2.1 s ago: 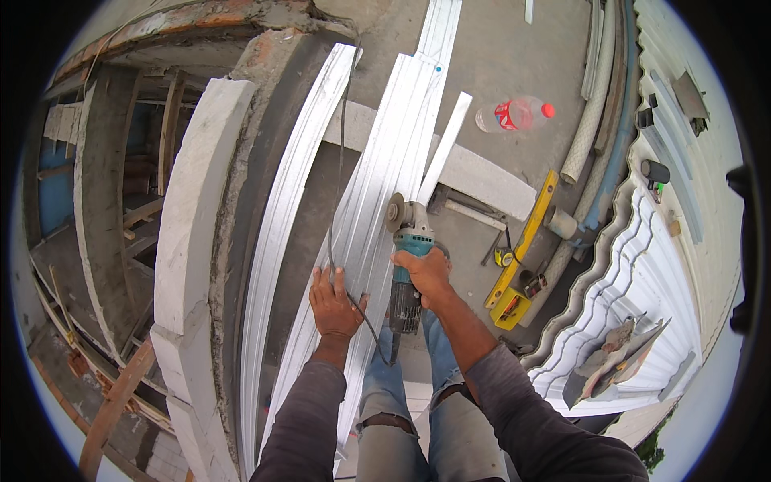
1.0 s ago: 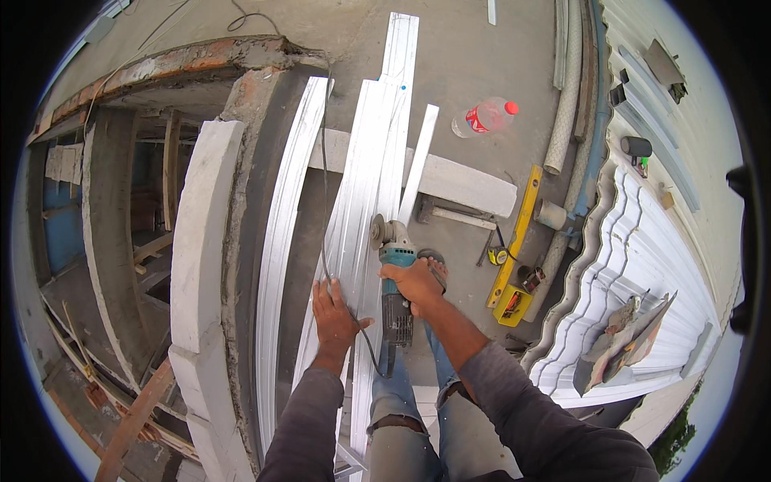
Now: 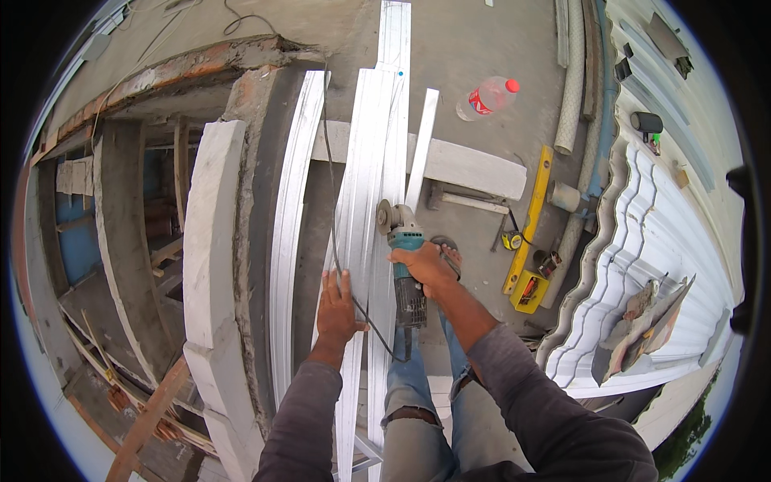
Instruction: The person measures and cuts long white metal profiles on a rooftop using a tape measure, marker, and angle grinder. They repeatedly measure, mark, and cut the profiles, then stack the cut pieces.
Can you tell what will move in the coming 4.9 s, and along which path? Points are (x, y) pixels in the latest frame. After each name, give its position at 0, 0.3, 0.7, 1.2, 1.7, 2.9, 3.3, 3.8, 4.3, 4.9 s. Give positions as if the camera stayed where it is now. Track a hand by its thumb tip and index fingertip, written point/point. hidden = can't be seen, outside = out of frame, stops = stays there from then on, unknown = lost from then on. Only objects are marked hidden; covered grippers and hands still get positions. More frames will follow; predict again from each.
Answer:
teal angle grinder: (406, 259) (406, 258) (409, 258) (407, 256) (405, 256) (406, 243) (407, 240) (407, 241) (408, 234) (408, 230)
right hand: (391, 256)/(400, 256) (390, 256)/(397, 256) (395, 255)/(406, 256) (393, 254)/(402, 255) (385, 253)/(403, 257) (390, 242)/(399, 241) (392, 240)/(403, 240) (392, 241)/(401, 239) (392, 234)/(401, 232) (392, 229)/(402, 229)

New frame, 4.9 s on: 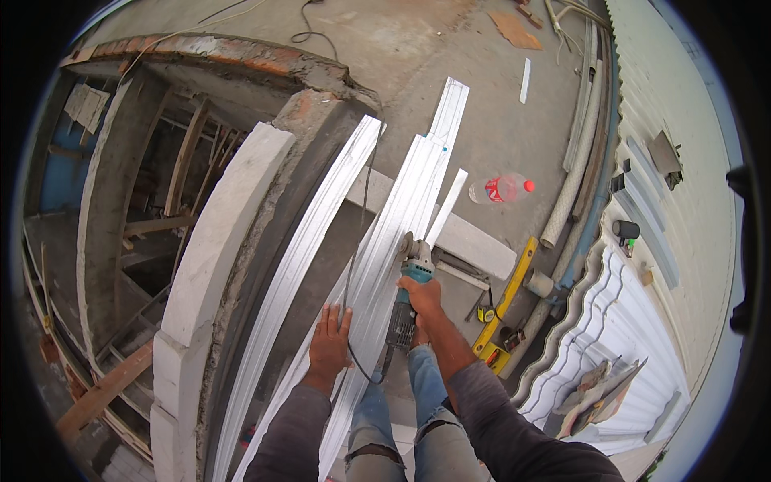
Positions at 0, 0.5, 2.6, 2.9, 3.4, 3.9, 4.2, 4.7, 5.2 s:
teal angle grinder: (412, 286) (417, 279) (423, 264) (420, 265) (430, 252) (430, 251) (432, 246) stops
right hand: (399, 281)/(405, 283) (406, 273)/(411, 273) (412, 258)/(417, 258) (410, 259)/(415, 257) (419, 244)/(424, 246) (418, 244)/(422, 246) (420, 238)/(425, 238) stops

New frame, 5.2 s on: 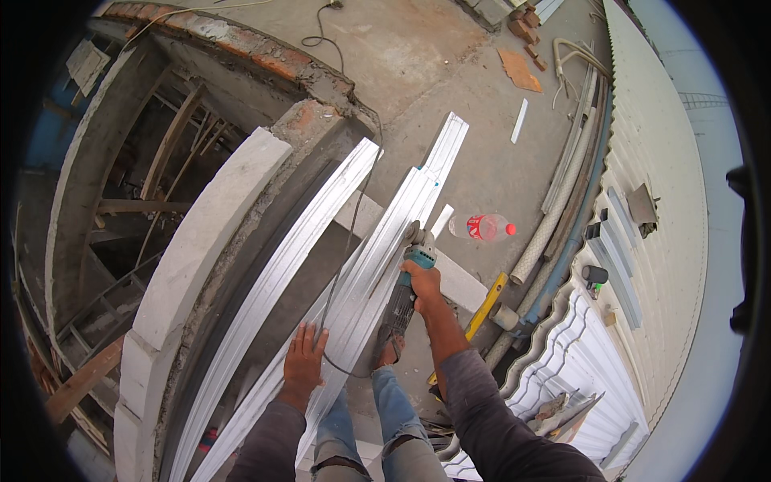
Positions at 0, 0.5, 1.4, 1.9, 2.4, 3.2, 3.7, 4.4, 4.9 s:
teal angle grinder: (411, 275) (419, 262) (421, 256) (419, 258) (427, 246) (430, 242) (433, 236) stops
right hand: (402, 265)/(406, 267) (410, 255)/(413, 256) (412, 249)/(416, 249) (410, 251)/(413, 252) (418, 238)/(423, 240) (420, 234)/(424, 237) (422, 228)/(426, 232) (425, 224)/(429, 225) (426, 221)/(430, 223)

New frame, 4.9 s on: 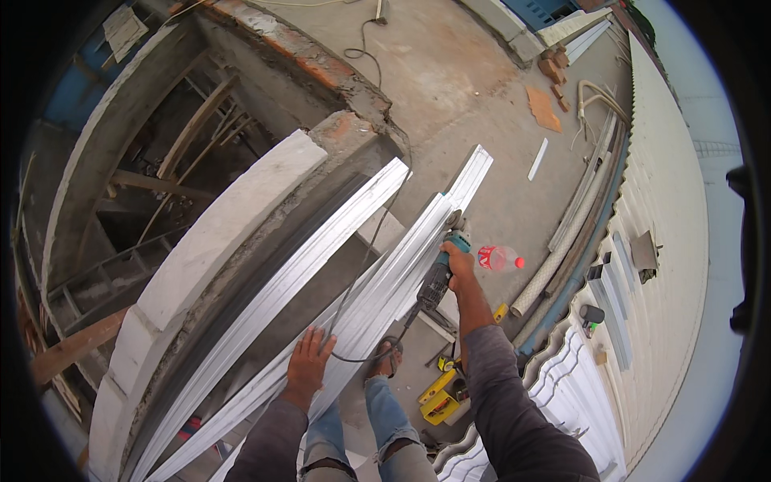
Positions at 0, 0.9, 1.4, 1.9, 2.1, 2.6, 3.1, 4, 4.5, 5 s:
teal angle grinder: (448, 255) (481, 267) (468, 260) (467, 256) (467, 252) (469, 256) (511, 332) (603, 365) (607, 363) (575, 360)
long white metal profile: (347, 325) (355, 327) (353, 328) (354, 325) (354, 324) (353, 324) (345, 328) (329, 333) stops
left hand: (323, 386)/(334, 338) (332, 376)/(335, 334) (327, 368)/(332, 335) (327, 369)/(332, 335) (327, 369)/(332, 334) (329, 365)/(335, 335) (344, 360)/(335, 334) (636, 218)/(623, 189) (571, 375)/(564, 352) (537, 394)/(526, 387)
right hand: (442, 245)/(444, 248) (472, 262)/(475, 259) (458, 254)/(462, 253) (457, 250)/(462, 251) (458, 247)/(462, 248) (460, 252)/(463, 251) (518, 317)/(506, 318) (619, 358)/(607, 349) (620, 357)/(611, 352) (582, 349)/(572, 347)

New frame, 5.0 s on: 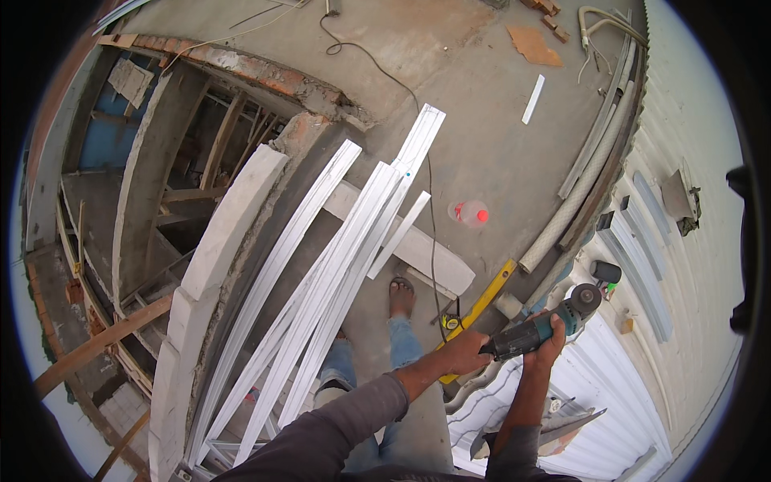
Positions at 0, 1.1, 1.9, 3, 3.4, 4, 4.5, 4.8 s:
teal angle grinder: (542, 328) (502, 231) (477, 240) hidden hidden hidden hidden hidden
long white metal profile: (319, 289) (295, 282) (296, 298) (273, 400) (251, 365) (253, 331) (265, 323) (263, 324)
long silver-grey metal profile: (258, 265) (258, 265) (258, 265) (258, 265) (258, 265) (258, 265) (252, 298) (255, 295)
left hand: (492, 360)/(484, 351) (299, 345)/(277, 328) (298, 329)/(276, 314) (285, 400)/(272, 381) (254, 372)/(241, 352) (255, 343)/(236, 326) (260, 339)/(248, 325) (262, 337)/(247, 326)
right hand: (556, 316)/(548, 312) (496, 229)/(499, 230) (465, 285)/(468, 279) (346, 303)/(322, 288) (323, 271)/(295, 259) (293, 274)/(287, 250) (279, 269)/(279, 254) (289, 267)/(271, 255)

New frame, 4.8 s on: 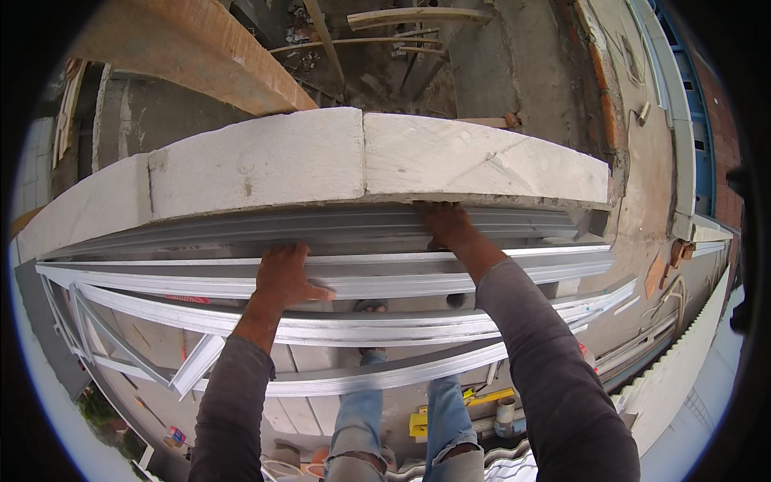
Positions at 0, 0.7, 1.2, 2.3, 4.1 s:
long white metal profile: (349, 286) (345, 287) (363, 270) stops
long silver-grey metal profile: (355, 224) (331, 225) (355, 276) (380, 250) hidden
left hand: (327, 298)/(304, 252) (331, 293)/(304, 252) (279, 257)/(279, 262) (270, 225)/(273, 232) unknown
right hand: (434, 243)/(420, 202) (455, 228)/(448, 215) (460, 288)/(454, 267) (458, 265)/(466, 241) unknown

